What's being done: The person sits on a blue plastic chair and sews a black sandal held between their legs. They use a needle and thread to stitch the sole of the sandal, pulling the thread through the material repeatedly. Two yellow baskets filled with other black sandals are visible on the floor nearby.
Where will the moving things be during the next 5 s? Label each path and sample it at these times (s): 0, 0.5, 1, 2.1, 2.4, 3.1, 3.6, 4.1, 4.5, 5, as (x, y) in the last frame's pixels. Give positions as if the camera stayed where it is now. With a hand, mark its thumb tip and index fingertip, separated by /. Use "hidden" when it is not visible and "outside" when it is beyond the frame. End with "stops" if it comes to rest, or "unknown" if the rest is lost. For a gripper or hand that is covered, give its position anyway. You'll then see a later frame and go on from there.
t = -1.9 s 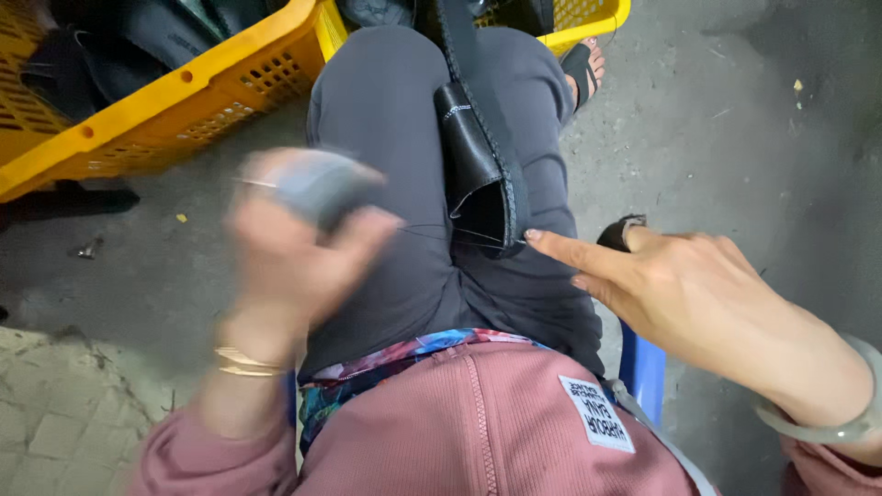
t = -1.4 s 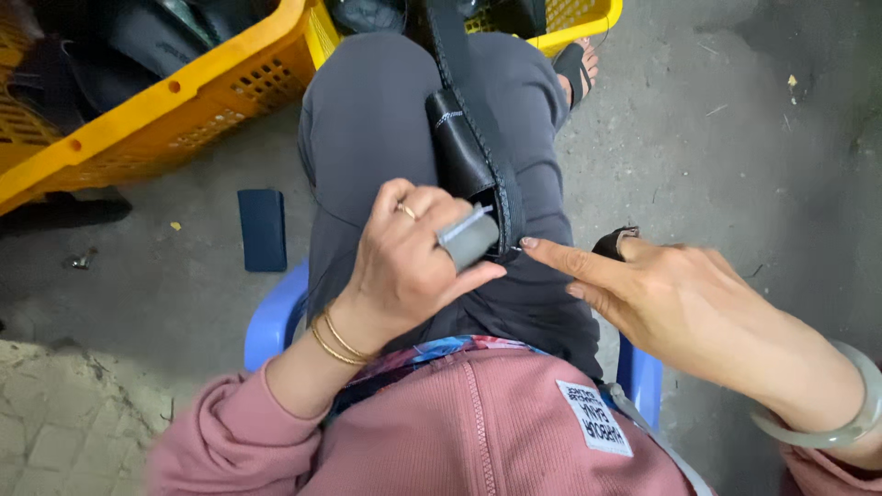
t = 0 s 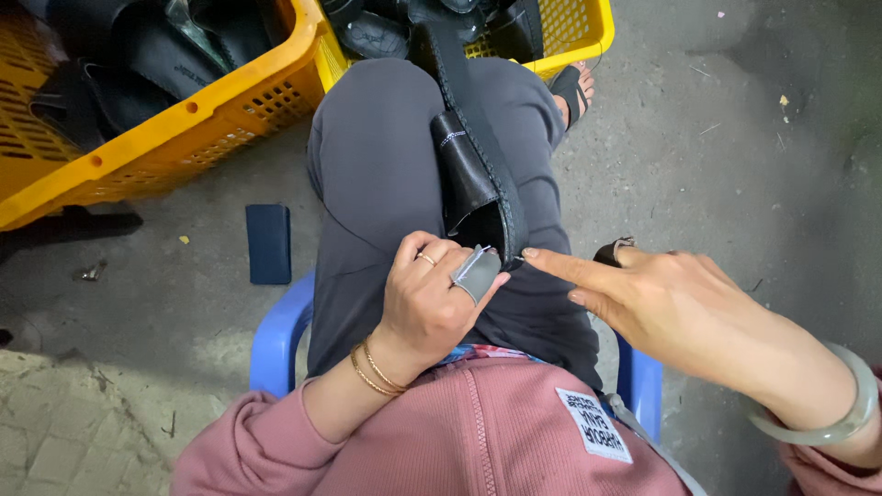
wooden-handled sewing awl: (565, 271) (555, 266) (547, 261) (546, 279) (563, 290) (621, 312) (566, 327) (724, 196) (623, 272) (720, 262)
black sewing thread: hidden hidden hidden (496, 266) (488, 260) (467, 243) (538, 292) (572, 233) (450, 222) (453, 252)
left hand: (506, 265)/(486, 263) (508, 263)/(483, 276) (498, 283)/(478, 276) (494, 280)/(498, 241) (504, 296)/(517, 237) (350, 189)/(320, 158) (525, 353)/(527, 345) (433, 316)/(449, 317) (271, 92)/(315, 92) (512, 299)/(456, 295)
right hand: (580, 303)/(536, 257) (560, 290)/(528, 248) (547, 285)/(523, 242) (542, 292)/(525, 253) (601, 310)/(534, 259) (616, 321)/(609, 326) (562, 315)/(501, 298) (681, 214)/(686, 171) (630, 241)/(608, 284) (731, 233)/(688, 269)

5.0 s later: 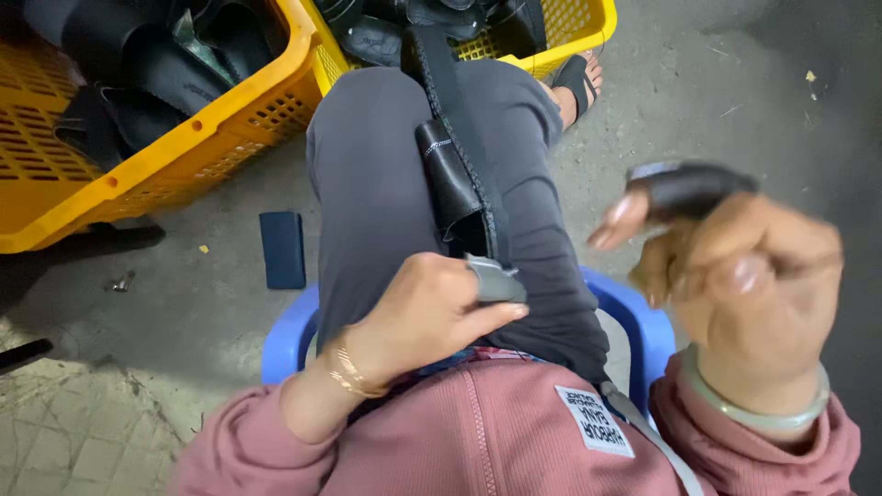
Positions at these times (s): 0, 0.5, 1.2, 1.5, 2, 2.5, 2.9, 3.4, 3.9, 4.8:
black slide sandal: (459, 154) (446, 169) (456, 179) (454, 178) (463, 168) (461, 172) (455, 173) (459, 181) (454, 178) (453, 175)
wooden-handled sewing awl: (689, 269) (510, 255) (542, 314) (544, 305) (550, 298) (543, 290) (534, 294) (547, 304) (595, 374) (560, 315)
black sewing thread: (443, 259) (446, 292) (465, 298) hidden hidden hidden (482, 352) hidden hidden (448, 270)
left hand: (502, 304)/(448, 301) (335, 285)/(328, 260) (474, 320)/(431, 289) (492, 310)/(435, 296) (499, 306)/(452, 277) (498, 309)/(460, 266) (456, 365)/(460, 359) (479, 313)/(500, 264) (469, 288)/(464, 266) (474, 340)/(465, 342)
right hand: (695, 241)/(662, 275) (471, 251)/(463, 207) (554, 330)/(509, 290) (560, 329)/(516, 292) (587, 324)/(525, 281) (533, 305)/(513, 279) (553, 317)/(496, 265) (591, 323)/(516, 277) (610, 384)/(559, 317) (526, 313)/(508, 311)

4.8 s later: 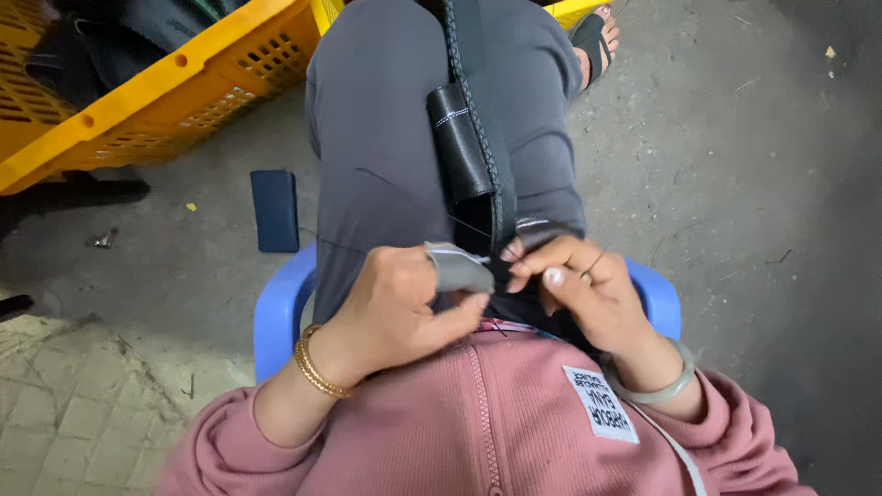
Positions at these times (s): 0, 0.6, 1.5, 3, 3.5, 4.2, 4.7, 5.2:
wooden-handled sewing awl: (579, 276) (729, 179) (591, 259) (562, 253) (554, 239) (553, 251) (557, 250) (563, 261)
black sewing thread: (462, 225) (573, 214) (497, 211) (326, 198) (342, 201) (367, 206) (489, 231) (384, 215)
left hand: (489, 298)/(479, 300) (466, 240)/(462, 229) (375, 164)/(394, 201) (510, 286)/(435, 246) (512, 259)/(467, 228) (502, 256)/(493, 258) (483, 266)/(488, 213) (486, 255)/(515, 196)
right hand: (543, 273)/(522, 271) (688, 182)/(703, 148) (541, 240)/(538, 264) (582, 277)/(529, 232) (553, 256)/(534, 221) (550, 267)/(562, 254) (540, 262)/(521, 224) (566, 276)/(521, 227)

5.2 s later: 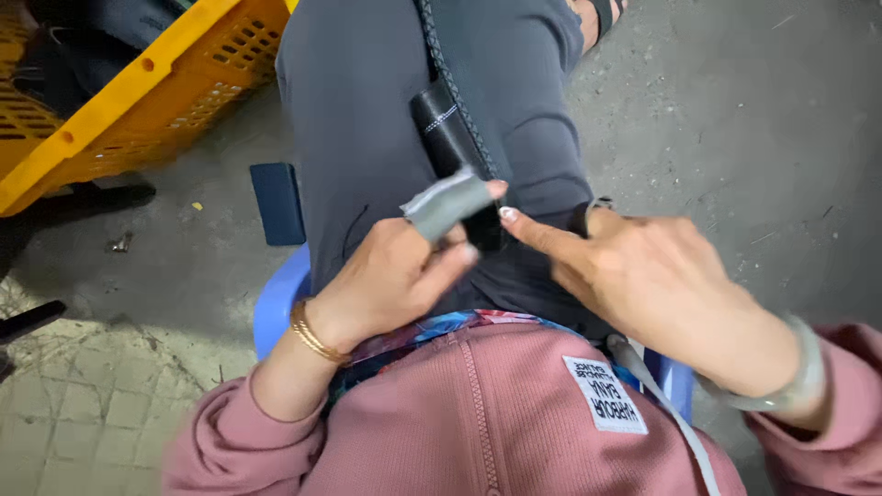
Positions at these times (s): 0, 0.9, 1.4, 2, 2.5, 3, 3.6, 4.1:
wooden-handled sewing awl: (558, 254) (609, 251) (564, 247) (565, 254) (580, 270) (574, 240) (537, 218) (565, 219)
black sewing thread: (358, 220) (445, 222) (457, 253) (465, 250) (360, 204) (491, 234) (437, 185) (452, 225)
left hand: (470, 256)/(495, 191) (314, 170)/(281, 127) (452, 273)/(411, 298) (435, 279)/(393, 312) (469, 277)/(479, 263) (404, 279)/(442, 274) outside (84, 180)/(83, 158)
right hand: (562, 269)/(511, 219) (589, 278)/(579, 253) (514, 243)/(507, 244) (509, 252)/(509, 263) (574, 250)/(569, 198) (526, 240)/(520, 222) (499, 201)/(515, 232) (580, 243)/(544, 198)

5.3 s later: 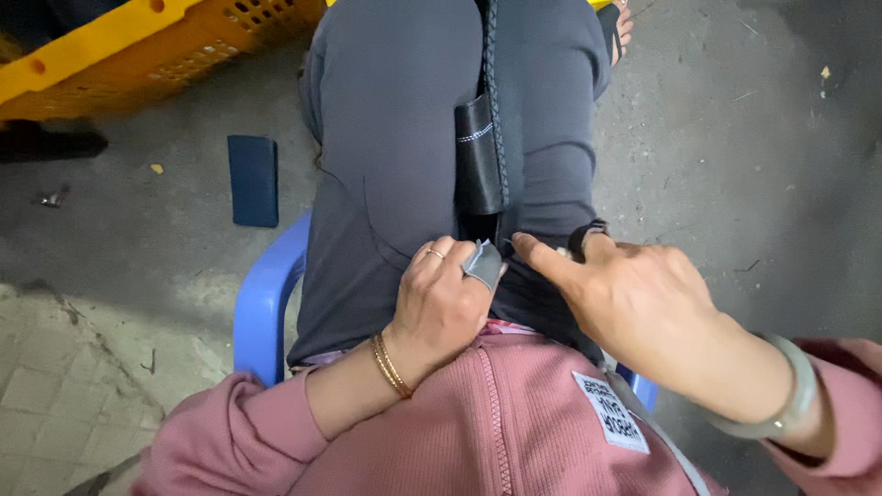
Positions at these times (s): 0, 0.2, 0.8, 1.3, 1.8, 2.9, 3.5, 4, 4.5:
black slide sandal: (489, 130) (490, 130) (502, 130) (505, 133) (505, 134) (517, 129) stops
wooden-handled sewing awl: (558, 255) (552, 253) (558, 258) (581, 276) (647, 331) (582, 307) (595, 251) (601, 251) (651, 241)
black sewing thread: (369, 220) (369, 220) (493, 240) (498, 243) (551, 273) hidden (484, 233) (501, 224) hidden
left hand: (486, 263)/(467, 290) (508, 268)/(474, 282) (485, 253)/(491, 238) (493, 244)/(505, 215) (506, 249)/(517, 230) (536, 289)/(543, 281) (465, 220)/(426, 235) (463, 153)/(469, 177) (519, 247)/(513, 197)
right hand: (575, 285)/(525, 243) (554, 275)/(526, 242) (567, 268)/(530, 220) (624, 294)/(549, 245) (657, 336)/(611, 287) (557, 295)/(544, 255) (553, 239)/(549, 237) (555, 244)/(559, 277) (589, 214)/(592, 255)

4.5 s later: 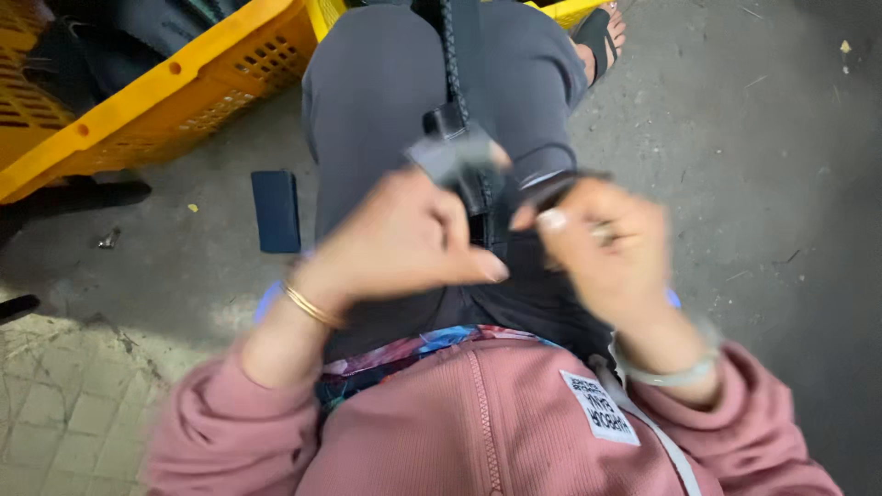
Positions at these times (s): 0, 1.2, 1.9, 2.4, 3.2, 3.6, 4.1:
wooden-handled sewing awl: (602, 231) (546, 253) (537, 254) (536, 254) (593, 309) (565, 252) (616, 242)
black sewing thread: hidden (371, 222) (472, 241) (481, 239) (472, 239) (460, 222) (353, 213)
left hand: (485, 247)/(474, 201) (495, 263)/(459, 280) (458, 261)/(448, 280) (472, 258)/(480, 226) (424, 233)/(451, 202) (461, 254)/(432, 273) (471, 237)/(484, 208)
right hand: (539, 211)/(551, 249) (598, 270)/(508, 234) (536, 264)/(511, 215) (532, 258)/(503, 220) (582, 316)/(545, 290) (521, 253)/(517, 264) (591, 232)/(584, 183)

